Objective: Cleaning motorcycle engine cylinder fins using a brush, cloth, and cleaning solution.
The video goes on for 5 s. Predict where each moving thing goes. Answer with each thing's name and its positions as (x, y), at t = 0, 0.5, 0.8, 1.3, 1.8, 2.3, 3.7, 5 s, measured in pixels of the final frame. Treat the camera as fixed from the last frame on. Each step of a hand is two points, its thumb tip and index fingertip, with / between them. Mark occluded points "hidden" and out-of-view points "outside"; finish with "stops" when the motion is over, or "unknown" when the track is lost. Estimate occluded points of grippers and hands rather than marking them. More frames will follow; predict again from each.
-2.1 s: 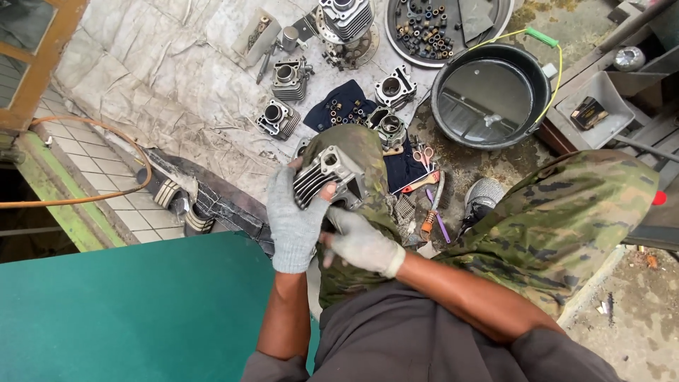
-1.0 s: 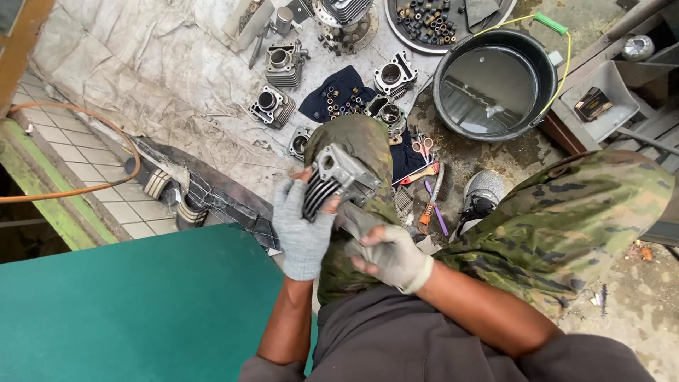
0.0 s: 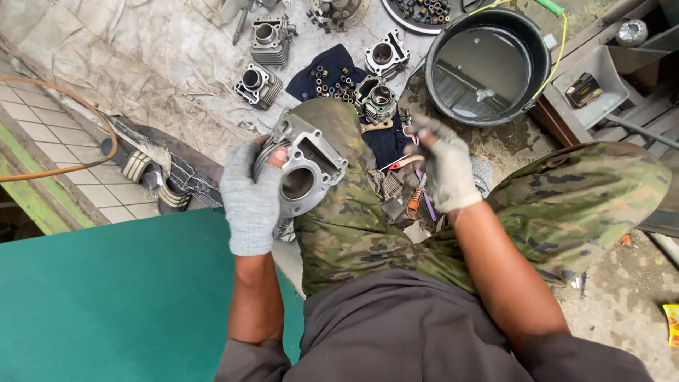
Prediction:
finned metal engine cylinder block: (301, 167) (286, 176) (282, 182) (293, 174) (305, 146) (324, 160) stops
dirty checkered cloth: (389, 186) (389, 186) (361, 173) (350, 144) (184, 66) (342, 175) (343, 177) (352, 210)
left hand: (285, 150)/(268, 138) (272, 162)/(250, 148) (257, 158)/(245, 147) (290, 167)/(260, 147) (318, 152)/(282, 134) (343, 171)/(300, 148) (336, 177)/(293, 150) (338, 179)/(293, 150)
right hand: (420, 133)/(415, 119) (391, 193)/(390, 185) (373, 197)/(374, 187) (385, 174)/(389, 171) (342, 215)/(326, 204) (341, 215)/(333, 194) (357, 217)/(343, 190) (342, 217)/(334, 205)

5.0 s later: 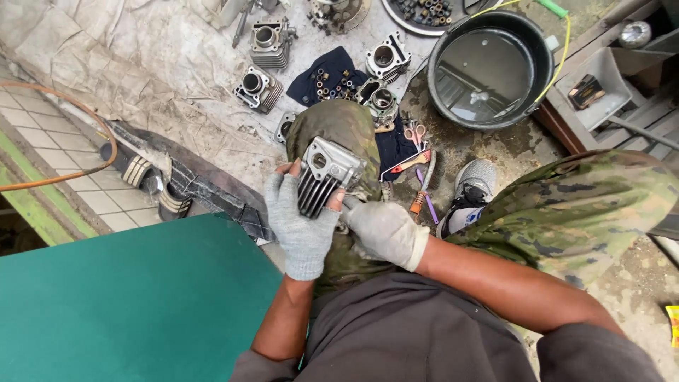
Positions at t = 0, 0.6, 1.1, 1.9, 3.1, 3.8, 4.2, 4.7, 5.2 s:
finned metal engine cylinder block: (328, 176) (324, 178) (323, 182) (319, 189) (271, 221) (260, 203) (265, 198) (276, 198) (286, 196)
dirty checkered cloth: (359, 225) (358, 255) (352, 262) (423, 192) (356, 150) (369, 148) stops
left hand: (342, 192)/(298, 163) (333, 192)/(294, 163) (327, 195)/(289, 165) (315, 196)/(283, 168) (288, 238)/(237, 216) (262, 202)/(246, 174) (254, 194)/(255, 171) (280, 200)/(256, 170) (292, 196)/(262, 166)
right hand: (345, 227)/(338, 215) (331, 224)/(330, 213) (329, 227)/(327, 210) (433, 187)/(431, 166) (370, 159)/(371, 145) (389, 197)/(383, 190) (396, 193)/(392, 190) (404, 190)/(403, 184) (412, 189)/(411, 192)

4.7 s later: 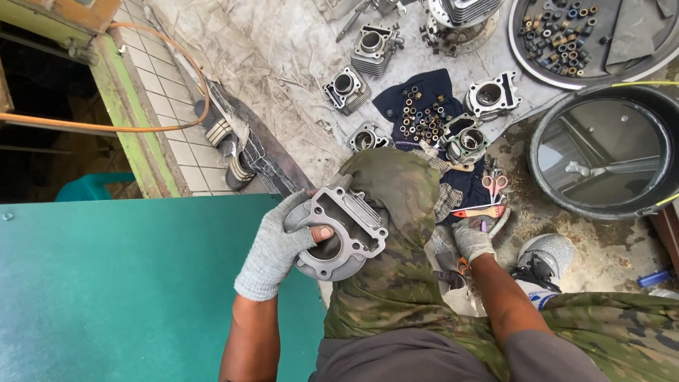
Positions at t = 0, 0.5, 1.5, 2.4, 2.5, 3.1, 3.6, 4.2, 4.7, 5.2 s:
finned metal engine cylinder block: (337, 231) (348, 237) (343, 228) (363, 232) (360, 225) (375, 199) (376, 199) (386, 194) (387, 194) (392, 195)
thin sanding stick: hidden hidden hidden hidden hidden (480, 182) (424, 213) (405, 199) (401, 196) (398, 192)
left hand: (341, 238)/(327, 196) (354, 242)/(334, 197) (333, 235)/(324, 194) (369, 251)/(335, 198) (367, 247)/(329, 193) (386, 221)/(355, 181) (386, 217)/(355, 164) (400, 215)/(374, 149) (399, 213)/(379, 149) (404, 216)/(386, 153)
right hand: (461, 231)/(463, 224) (470, 233)/(468, 236) (469, 228)/(466, 228) (477, 223)/(476, 224) (476, 223)/(476, 225) (477, 184)/(474, 168) (422, 220)/(422, 201) (410, 211)/(407, 202) (416, 223)/(407, 205) (407, 215)/(404, 210)

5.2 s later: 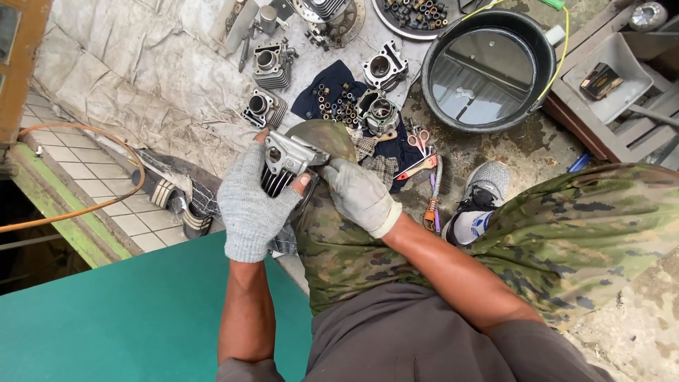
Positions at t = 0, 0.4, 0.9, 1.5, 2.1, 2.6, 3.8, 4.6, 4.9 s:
finned metal engine cylinder block: (291, 163) (295, 165) (293, 164) (282, 176) (280, 178) (285, 176) stops
left hand: (309, 177)/(269, 129) (311, 177)/(273, 128) (312, 177)/(273, 129) (302, 201)/(247, 167) (293, 201)/(239, 165) (297, 204)/(246, 165) (298, 201)/(248, 161) (293, 206)/(244, 161) (295, 206)/(246, 159)
right hand: (337, 187)/(332, 183) (341, 189)/(334, 183) (343, 187)/(334, 180) (333, 184)/(323, 177) (344, 175)/(332, 165) (335, 174)/(331, 170) (339, 179)/(328, 172) (340, 179)/(331, 173) (333, 167)/(333, 161)

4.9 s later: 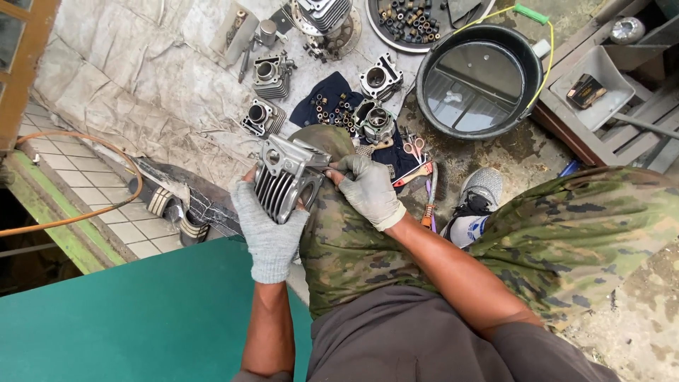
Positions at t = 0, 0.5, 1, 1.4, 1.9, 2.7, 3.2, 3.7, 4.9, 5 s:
thin sanding stick: (323, 171) (329, 167) (335, 180) (331, 176) (318, 183) (316, 181) (317, 186) (320, 188) (324, 184) (323, 183)
left hand: (297, 209)/(249, 163) (302, 204)/(255, 168) (292, 207)/(247, 170) (292, 211)/(247, 175) (290, 211)/(244, 172) (288, 214)/(244, 175) (287, 215)/(241, 174) (287, 218)/(241, 176) (292, 211)/(249, 176) (291, 212)/(248, 178)
right hand: (333, 172)/(333, 166) (339, 173)/(344, 170) (352, 189)/(353, 185) (345, 187)/(341, 184) (330, 197)/(320, 187) (334, 193)/(320, 182) (339, 198)/(320, 185) (348, 206)/(329, 197) (334, 193)/(328, 182) (336, 190)/(328, 180)

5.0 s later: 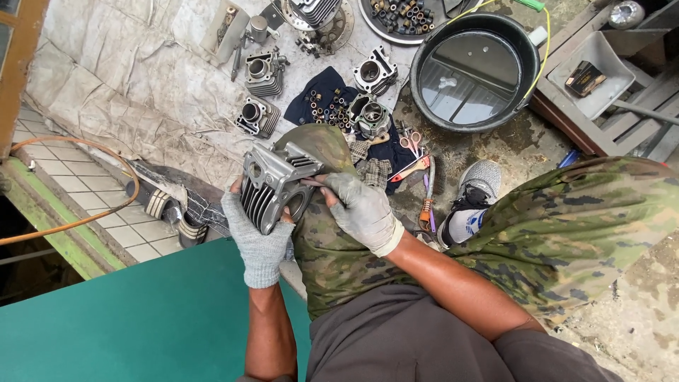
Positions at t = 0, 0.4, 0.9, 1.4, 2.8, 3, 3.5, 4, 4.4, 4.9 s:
right hand: (327, 190)/(319, 181) (320, 188)/(316, 178) (322, 190)/(311, 180) (331, 198)/(318, 191) (323, 196)/(313, 192) (317, 194)/(309, 189) (325, 199)/(320, 196) (341, 206)/(332, 199) (326, 197)/(317, 192) (330, 198)/(318, 193)

